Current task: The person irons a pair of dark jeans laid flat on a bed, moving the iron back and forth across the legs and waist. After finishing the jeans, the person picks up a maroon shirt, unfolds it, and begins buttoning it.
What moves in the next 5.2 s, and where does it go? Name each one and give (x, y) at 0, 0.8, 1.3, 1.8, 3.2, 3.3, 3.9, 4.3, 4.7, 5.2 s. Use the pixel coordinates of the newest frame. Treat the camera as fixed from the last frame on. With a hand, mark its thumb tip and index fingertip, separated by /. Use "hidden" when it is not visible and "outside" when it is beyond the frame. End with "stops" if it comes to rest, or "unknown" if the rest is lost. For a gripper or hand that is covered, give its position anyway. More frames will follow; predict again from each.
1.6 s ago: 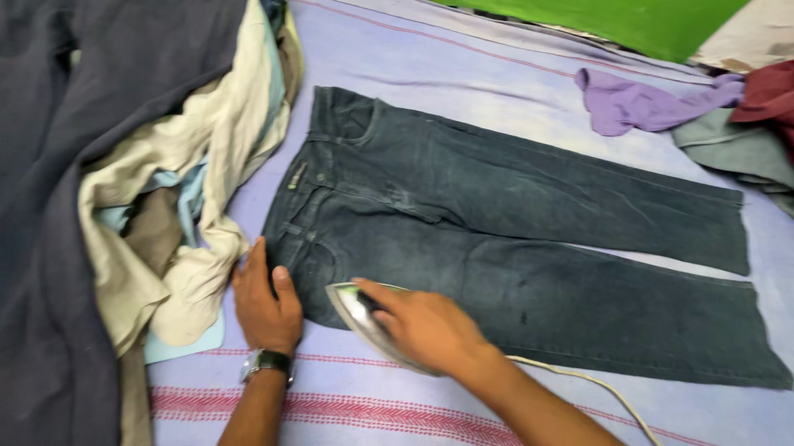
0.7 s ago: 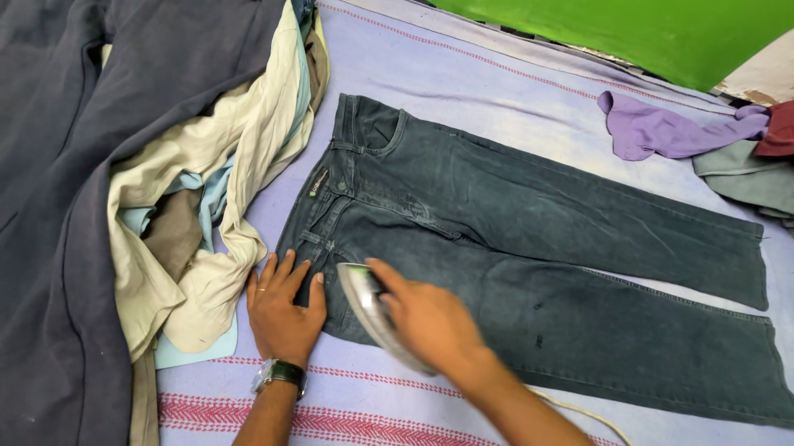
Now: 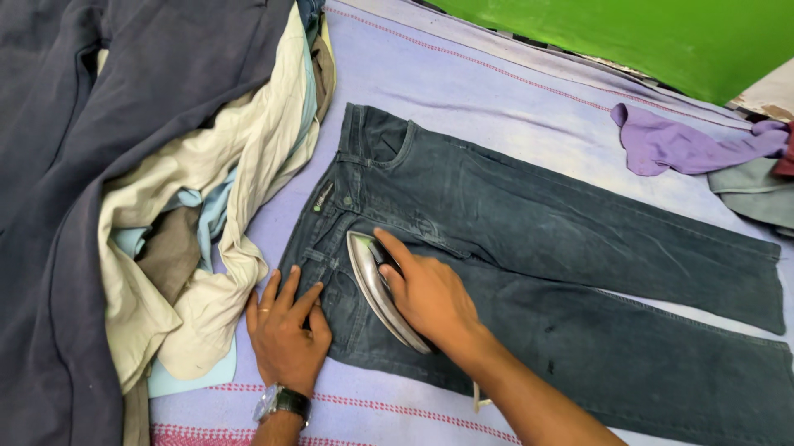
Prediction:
silver clothes iron with black handle: (386, 289) (480, 323) (536, 362) (542, 354) (598, 368) (600, 367) (627, 386) (636, 394) (600, 358) (677, 407)
left hand: (313, 303)/(318, 284) (310, 307)/(316, 285) (303, 301)/(311, 279) (473, 308)/(478, 274) (486, 324)/(475, 276) stops
right hand: (385, 269)/(381, 228) (487, 299)/(483, 257) (544, 333)/(549, 290) (545, 330)/(545, 288) (614, 344)/(628, 310) (617, 340)/(629, 306) (645, 360)/(661, 326) (648, 372)/(662, 331) (616, 334)/(623, 296) (698, 385)/(712, 349)

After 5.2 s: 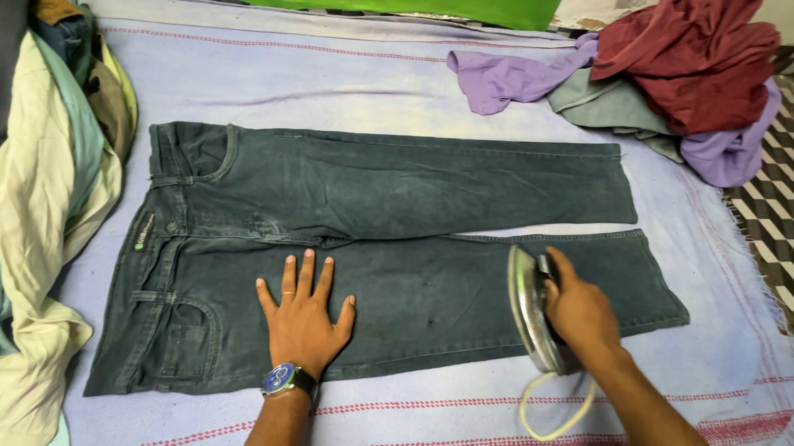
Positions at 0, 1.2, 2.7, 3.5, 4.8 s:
silver clothes iron with black handle: (538, 308) (558, 289) (608, 300) (632, 298) (643, 286)
left hand: (349, 300)/(327, 258) (492, 308)/(477, 253) (494, 310)/(481, 252) (497, 307)/(483, 251) (497, 302)/(483, 250)
right hand: (549, 283)/(555, 248) (568, 262)/(577, 229) (620, 277)/(631, 243) (643, 275)/(655, 246) (656, 263)/(669, 235)

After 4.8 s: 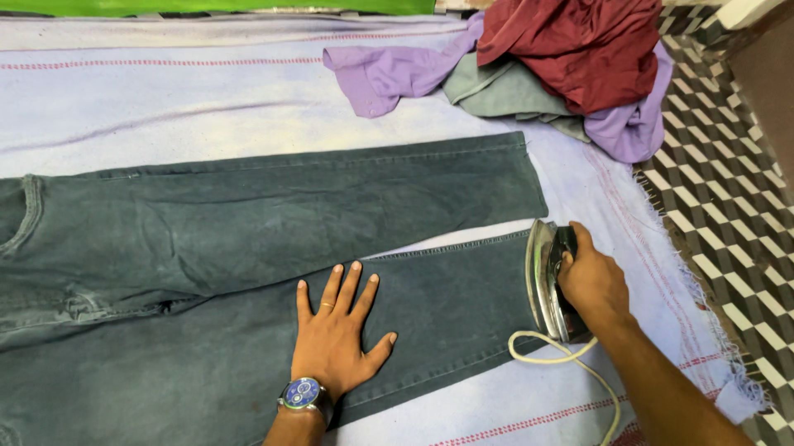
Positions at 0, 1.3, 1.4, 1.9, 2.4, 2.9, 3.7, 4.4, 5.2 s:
silver clothes iron with black handle: (555, 281) (629, 360) (634, 367) (529, 342) (433, 347) (511, 302) (560, 306) (581, 388) (361, 339)
left hand: (391, 333)/(371, 273) (379, 353)/(357, 291) (367, 367)/(347, 307) (325, 409)/(306, 343) (325, 407)/(306, 343) (326, 405)/(305, 345) (324, 407)/(303, 344) (319, 412)/(298, 349) (315, 415)/(289, 349)
right hand: (564, 256)/(576, 222) (638, 332)/(652, 292) (641, 341)/(657, 302) (534, 317)/(550, 271) (434, 318)/(440, 275) (522, 276)/(532, 237) (569, 279)/(594, 250) (587, 358)/(610, 319) (362, 308)/(369, 268)

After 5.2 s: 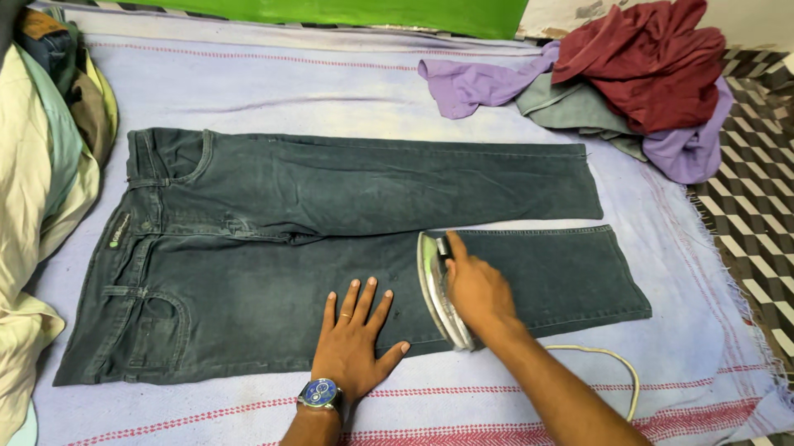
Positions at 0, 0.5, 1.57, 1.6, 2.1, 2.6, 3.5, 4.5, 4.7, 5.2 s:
silver clothes iron with black handle: (445, 290) (498, 293) (393, 270) (391, 269) (329, 262) (280, 263) (169, 276) (254, 335) (302, 326) (395, 328)
left hand: (405, 345)/(387, 290) (406, 344)/(386, 290) (300, 335)/(273, 286) (292, 334)/(264, 285) (200, 322)/(155, 283) (190, 322)/(147, 283) (156, 337)/(108, 300) (136, 339)/(123, 320) (137, 337)/(123, 319) (166, 323)/(135, 293)
right hand: (449, 263)/(455, 234) (505, 263)/(508, 234) (385, 262)/(375, 235) (379, 260)/(370, 233) (316, 251)/(309, 224) (267, 251)/(261, 226) (148, 257)/(145, 235) (246, 318)/(246, 287) (295, 305)/(297, 275) (389, 294)/(388, 264)

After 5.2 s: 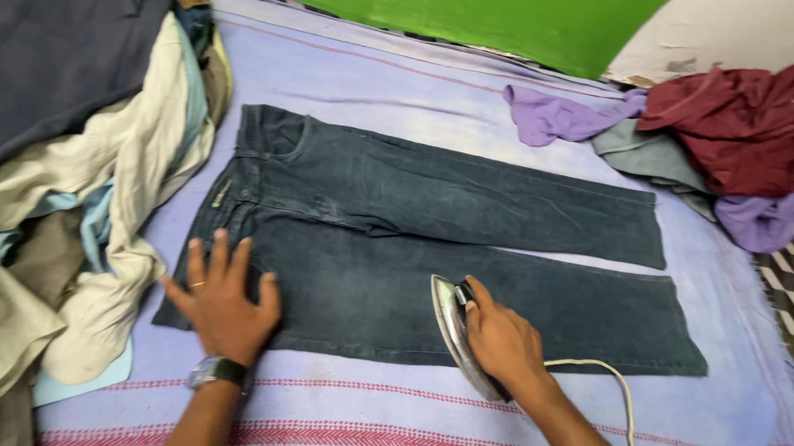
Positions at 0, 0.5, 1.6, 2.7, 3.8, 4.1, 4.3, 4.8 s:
silver clothes iron with black handle: (466, 336) (470, 308) (558, 332) (628, 344) (675, 356) (678, 354) (679, 351) (680, 361)
left hand: (269, 278)/(251, 245) (398, 298)/(380, 257) unknown
right hand: (469, 301)/(469, 274) (479, 279)/(483, 250) (574, 303)/(580, 277) (646, 317)/(652, 289) (694, 329)/(705, 304) (699, 330)/(714, 307) (701, 324)/(716, 303) (709, 335)/(729, 318)

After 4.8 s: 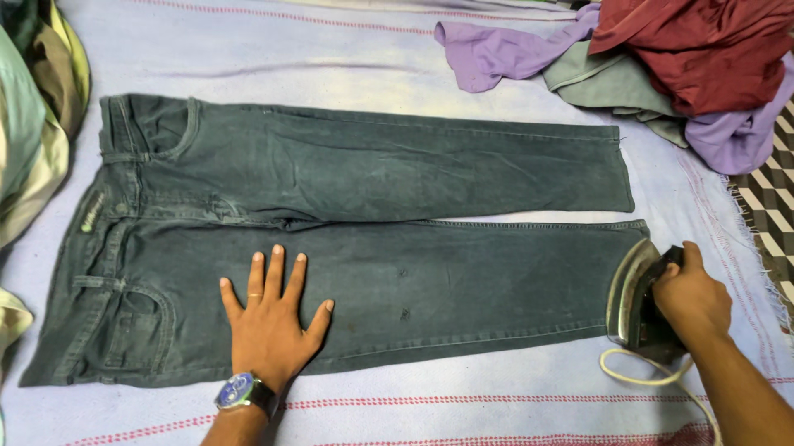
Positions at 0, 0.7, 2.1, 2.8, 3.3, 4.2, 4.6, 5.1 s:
silver clothes iron with black handle: (641, 297) (642, 353) (681, 296) (562, 225) (524, 215) (541, 197) (540, 169) (581, 196)
right hand: (669, 267)/(690, 244) (673, 323)/(698, 301) (684, 265)/(682, 222) (571, 219)/(576, 184) (534, 202)/(540, 170) (552, 179)/(564, 142) (549, 151)/(557, 115) (592, 180)/(602, 144)

